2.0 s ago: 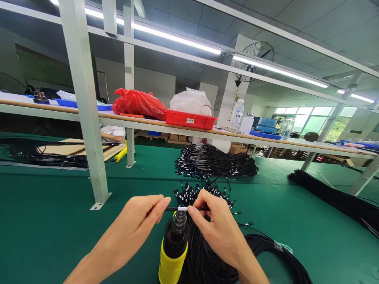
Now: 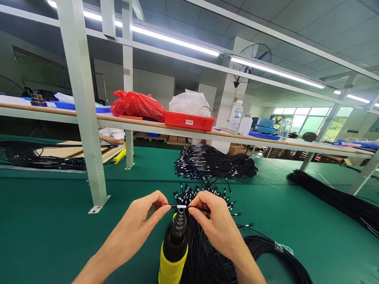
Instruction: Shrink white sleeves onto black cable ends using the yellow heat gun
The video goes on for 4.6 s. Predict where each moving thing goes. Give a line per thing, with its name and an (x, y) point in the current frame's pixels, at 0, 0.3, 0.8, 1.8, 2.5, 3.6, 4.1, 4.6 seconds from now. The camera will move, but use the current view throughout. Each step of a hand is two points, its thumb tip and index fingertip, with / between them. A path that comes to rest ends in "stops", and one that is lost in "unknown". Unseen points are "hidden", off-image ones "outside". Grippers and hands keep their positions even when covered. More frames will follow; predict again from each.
left hand: (172, 203)/(164, 215) (172, 200)/(163, 217) (172, 202)/(165, 214) (172, 202)/(169, 213) (176, 205)/(175, 210) (174, 207)/(175, 208) (174, 206)/(175, 208) (172, 206)/(172, 210)
right hand: (193, 208)/(192, 216) (193, 207)/(192, 217) (194, 210)/(193, 216) (195, 208)/(195, 222) (194, 206)/(193, 215) (193, 204)/(194, 222) (194, 205)/(195, 217) (192, 204)/(193, 224)

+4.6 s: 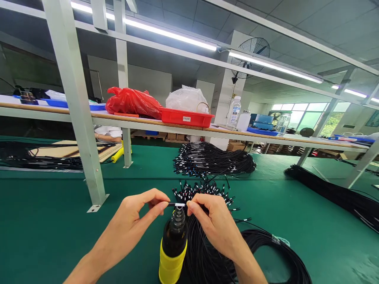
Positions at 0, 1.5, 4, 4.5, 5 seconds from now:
black cable with white sleeves: (180, 204) (180, 205) hidden hidden (178, 236)
left hand: (170, 203)/(169, 207) (171, 198)/(158, 220) unknown

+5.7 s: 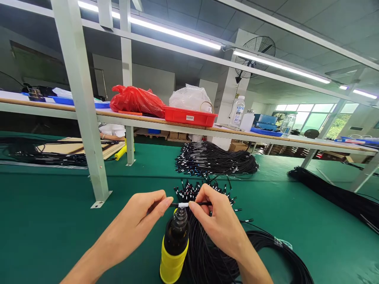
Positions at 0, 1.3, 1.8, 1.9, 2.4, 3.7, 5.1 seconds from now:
left hand: (173, 199)/(155, 217) (174, 195)/(163, 215) (176, 197)/(163, 213) (176, 197)/(165, 212) (174, 195)/(164, 212) (172, 196)/(162, 213) (172, 197)/(159, 220)
right hand: (192, 204)/(199, 211) (193, 201)/(194, 214) (194, 202)/(193, 211) (194, 203)/(193, 210) (194, 201)/(191, 211) (193, 202)/(192, 214) (193, 203)/(190, 219)

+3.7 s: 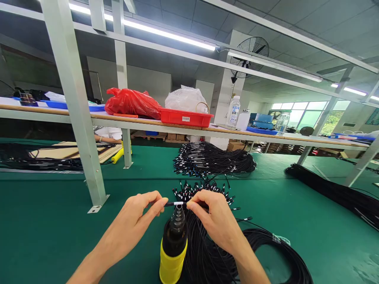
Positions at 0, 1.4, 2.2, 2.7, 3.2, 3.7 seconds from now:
black cable with white sleeves: (178, 204) (177, 207) (179, 204) (168, 234) (155, 259) (150, 274)
left hand: (169, 198)/(159, 215) (168, 199)/(156, 222) (171, 201)/(164, 209) (149, 227)/(149, 245) (140, 252)/(135, 276) (135, 261)/(140, 269)
right hand: (190, 202)/(189, 214) (189, 203)/(188, 220) (190, 205)/(189, 214) (182, 233)/(184, 249) (172, 257)/(173, 275) (166, 267)/outside

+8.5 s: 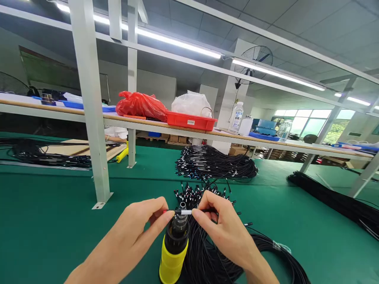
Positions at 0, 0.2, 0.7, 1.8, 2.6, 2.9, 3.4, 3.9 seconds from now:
black cable with white sleeves: (186, 212) (186, 207) (183, 202) stops
left hand: (171, 209)/(163, 224) (172, 201)/(162, 221) (175, 197)/(163, 216) (175, 194)/(166, 212) (175, 195)/(166, 214) (176, 197)/(169, 210) (173, 194)/(162, 216) (174, 194)/(164, 215)
right hand: (195, 210)/(203, 219) (194, 207)/(202, 214) (191, 201)/(198, 208) (196, 200)/(194, 211) (195, 200)/(191, 210) (195, 203)/(192, 210) (194, 200)/(192, 215) (195, 202)/(195, 218)

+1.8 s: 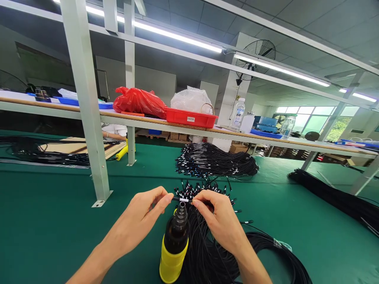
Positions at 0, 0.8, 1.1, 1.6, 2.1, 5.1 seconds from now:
right hand: (196, 200)/(194, 211) (195, 200)/(191, 210) (195, 202)/(192, 210) (194, 200)/(192, 215) (195, 201)/(195, 218) unknown

